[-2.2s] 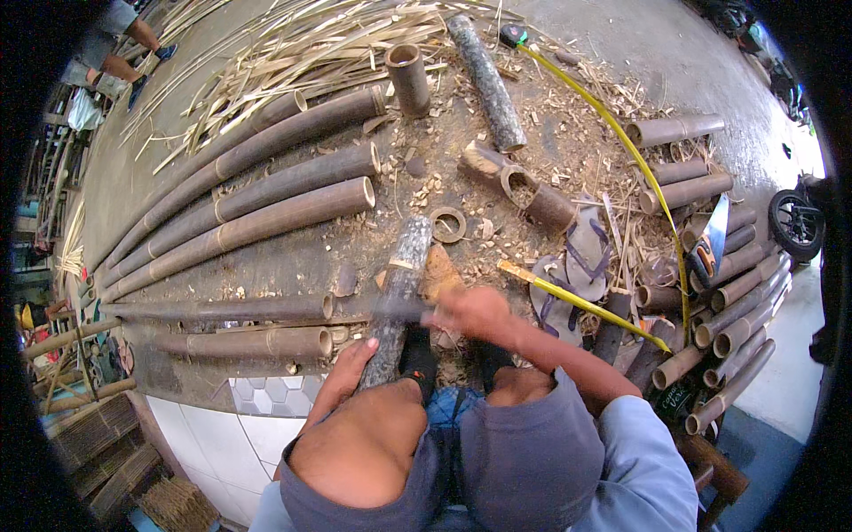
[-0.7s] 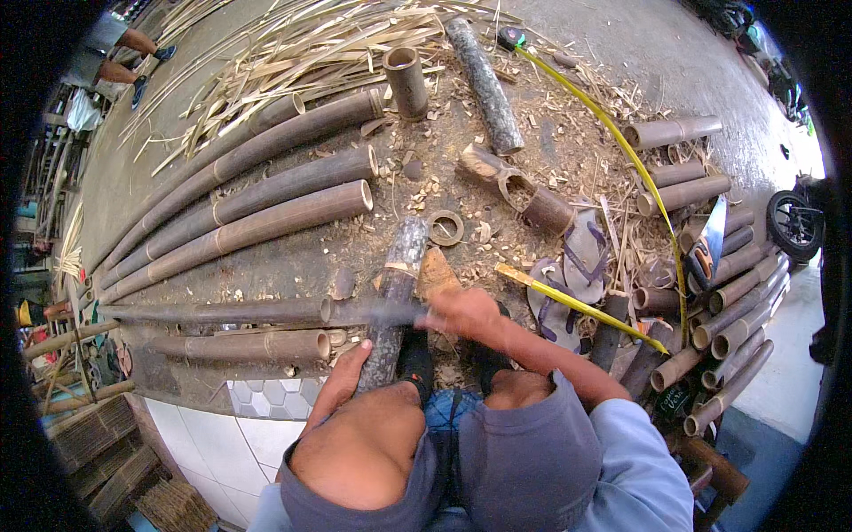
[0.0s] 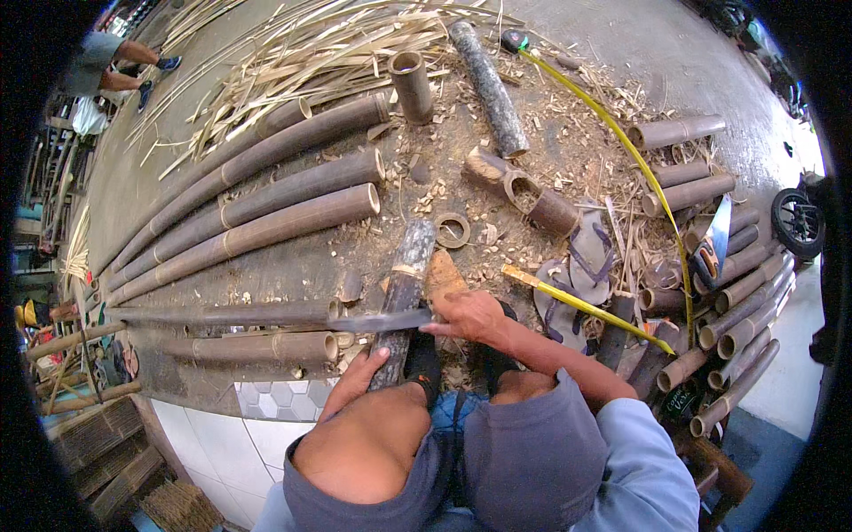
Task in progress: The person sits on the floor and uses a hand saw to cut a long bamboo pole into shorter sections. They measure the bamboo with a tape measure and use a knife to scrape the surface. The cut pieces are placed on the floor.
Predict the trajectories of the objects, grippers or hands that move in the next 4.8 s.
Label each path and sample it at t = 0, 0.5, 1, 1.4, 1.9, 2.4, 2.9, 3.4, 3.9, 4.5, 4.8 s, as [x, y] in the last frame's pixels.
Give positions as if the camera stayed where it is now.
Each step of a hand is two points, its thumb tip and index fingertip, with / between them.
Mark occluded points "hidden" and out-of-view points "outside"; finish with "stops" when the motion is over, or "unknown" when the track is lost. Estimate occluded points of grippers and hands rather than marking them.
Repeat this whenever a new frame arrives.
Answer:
mottled grey-green bamboo section with a pale node ring: [402, 306] [400, 305] [400, 307] [403, 304] [402, 304] [399, 307] [399, 307] [408, 301] [399, 270] [193, 285] [214, 322]
machete knife with a wooden handle: [397, 319] [394, 307] [410, 284] [396, 315] [394, 316] [401, 306] [411, 275] [442, 243] [545, 252] [735, 278] [809, 294]
left hand: [376, 349]/[388, 354] [372, 349]/[384, 354] [374, 349]/[385, 353] [376, 352]/[386, 355] [373, 353]/[383, 356] [371, 352]/[381, 355] [376, 348]/[385, 351] [386, 339]/[393, 341] [383, 344]/[381, 322] [248, 323]/[223, 304] [192, 322]/[193, 303]
right hand: [430, 305]/[453, 296] [427, 303]/[451, 293] [428, 305]/[450, 292] [430, 312]/[454, 299] [427, 304]/[452, 294] [430, 297]/[451, 290] [431, 304]/[450, 286] [451, 287]/[473, 280] [519, 250]/[531, 249] [732, 358]/[738, 349] [717, 362]/[729, 347]

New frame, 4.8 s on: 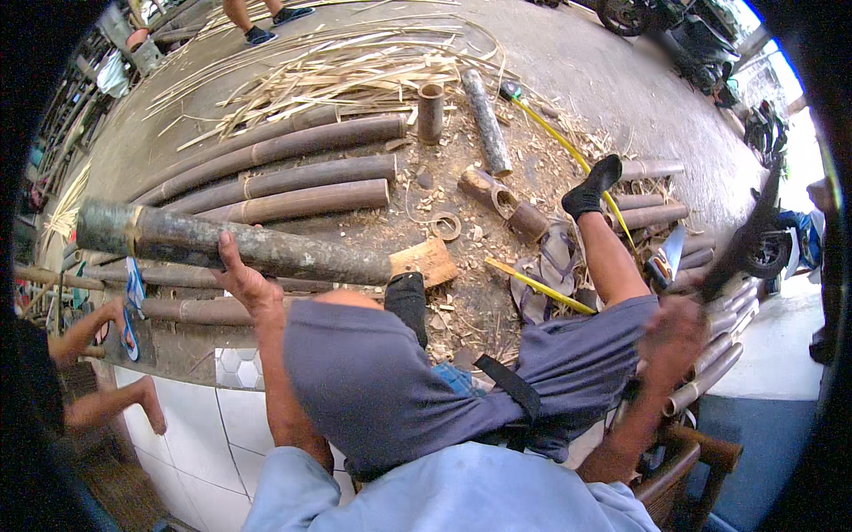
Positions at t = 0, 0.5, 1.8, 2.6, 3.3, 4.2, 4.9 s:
mottled grey-green bamboo section with a pale node ring: [240, 247] [303, 233] [311, 245] stops
machete knife with a wooden handle: [743, 239] [441, 257] [425, 227] [427, 226] [427, 243] [427, 210] [429, 237]
left hand: [226, 233]/[220, 231] [287, 220]/[282, 218] [271, 215]/[270, 223] [260, 220]/[268, 217] [253, 216]/[259, 214] [242, 213]/[250, 210] [231, 217]/[244, 212]
right hand: [673, 310]/[681, 301] [452, 290]/[463, 293] [445, 279]/[457, 271] [441, 277]/[452, 273] [442, 277]/[455, 273] [444, 267]/[456, 260] [445, 275]/[457, 271]

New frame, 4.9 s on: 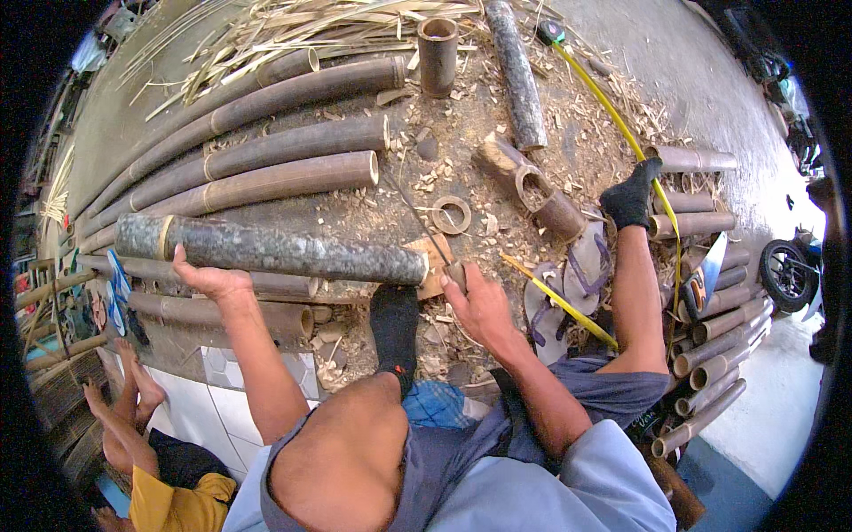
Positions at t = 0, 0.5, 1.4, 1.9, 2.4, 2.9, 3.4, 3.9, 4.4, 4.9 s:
machete knife with a wooden handle: [427, 233] [420, 211] [423, 236] [430, 193] [427, 223] [431, 256] [418, 246] [414, 217] [436, 216] [418, 211]
left hand: [174, 243]/[193, 222] [178, 236]/[195, 219] [169, 231]/[183, 219] [170, 235]/[190, 219] [173, 220]/[183, 213] [170, 228]/[181, 215] [174, 221]/[181, 216] [167, 232]/[180, 216] [168, 229]/[187, 210] [169, 220]/[183, 207]

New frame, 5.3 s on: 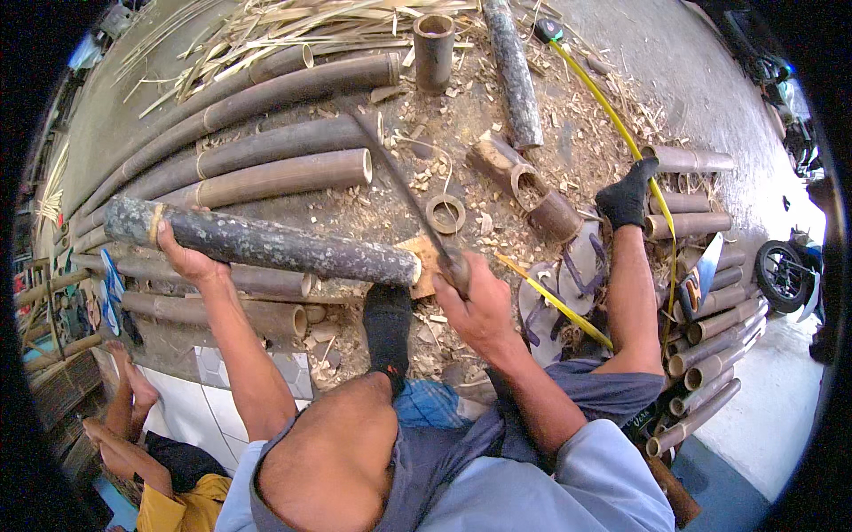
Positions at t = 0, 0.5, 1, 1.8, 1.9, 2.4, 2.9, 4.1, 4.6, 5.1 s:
machete knife with a wooden handle: [414, 206] [409, 200] [414, 251] [431, 261] [412, 246] [419, 231] [416, 205] [424, 217] [439, 192] [423, 252]
left hand: [161, 224]/[180, 207] [155, 215]/[163, 207] [158, 224]/[167, 208] [153, 217]/[163, 205] [153, 218]/[162, 207] [144, 225]/[158, 208] [148, 218]/[159, 209] [133, 234]/[147, 218] [132, 233]/[150, 215] [134, 245]/[155, 214]

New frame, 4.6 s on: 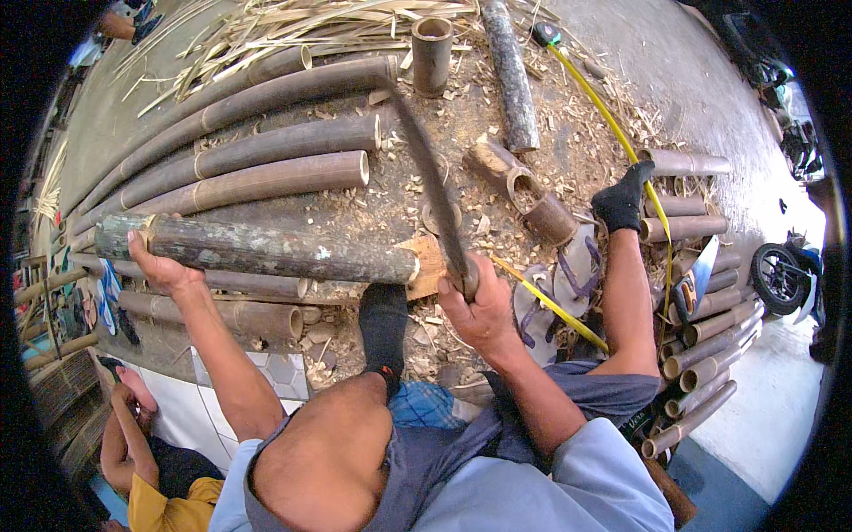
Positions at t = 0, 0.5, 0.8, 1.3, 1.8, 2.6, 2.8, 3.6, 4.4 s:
mottled grey-green bamboo section with a pale node ring: [257, 250] [258, 249] [259, 251] [334, 257] [382, 228] [255, 244] stops
machete knife with a wooden handle: [435, 194] [419, 254] [450, 194] [410, 225] [452, 167] [423, 261] [419, 245] [430, 257] [419, 252]
left hand: [129, 232]/[147, 214] [131, 244]/[152, 213] [130, 246]/[154, 213] [194, 236]/[216, 228] [350, 253]/[338, 196] [199, 228]/[208, 219] [193, 223]/[201, 221] [199, 217]/[206, 214] [180, 233]/[186, 220]
right hand: [430, 289]/[447, 275] [433, 288]/[449, 278] [445, 281]/[457, 274] [438, 302]/[448, 284] [449, 263]/[463, 251] [439, 306]/[458, 302] [437, 297]/[454, 288] [429, 290]/[448, 272] [434, 296]/[451, 285]

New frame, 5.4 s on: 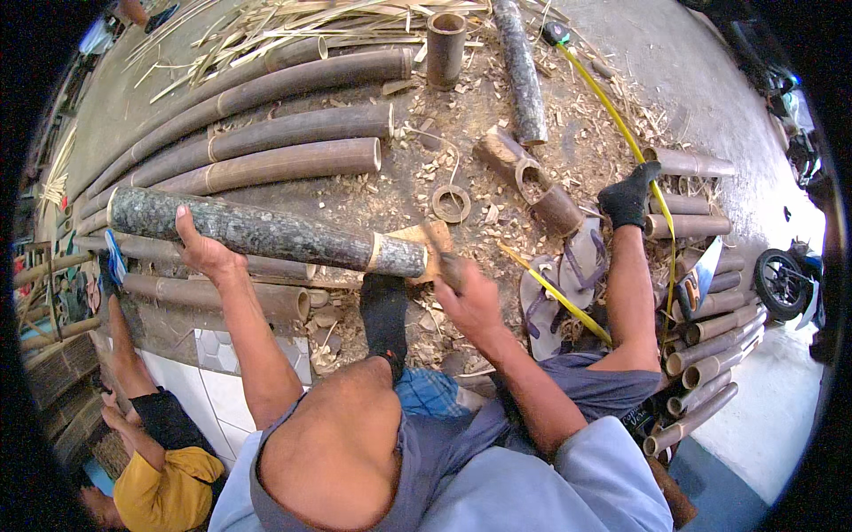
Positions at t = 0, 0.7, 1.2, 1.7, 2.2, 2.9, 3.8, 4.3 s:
machete knife with a wooden handle: [435, 243] [422, 232] [416, 190] [432, 223] [419, 206] [428, 246] [428, 241] [422, 237]
left hand: [182, 206]/[187, 198] [170, 218]/[181, 202] [174, 213]/[188, 198] [171, 215]/[186, 194] [167, 215]/[180, 196] [168, 220]/[182, 202] [170, 210]/[180, 199] [175, 210]/[185, 203]
right hand: [436, 285]/[452, 259] [439, 285]/[456, 271] [441, 279]/[459, 264] [440, 284]/[454, 264] [437, 285]/[455, 259] [438, 291]/[457, 280] [436, 280]/[452, 258] [442, 287]/[459, 272]

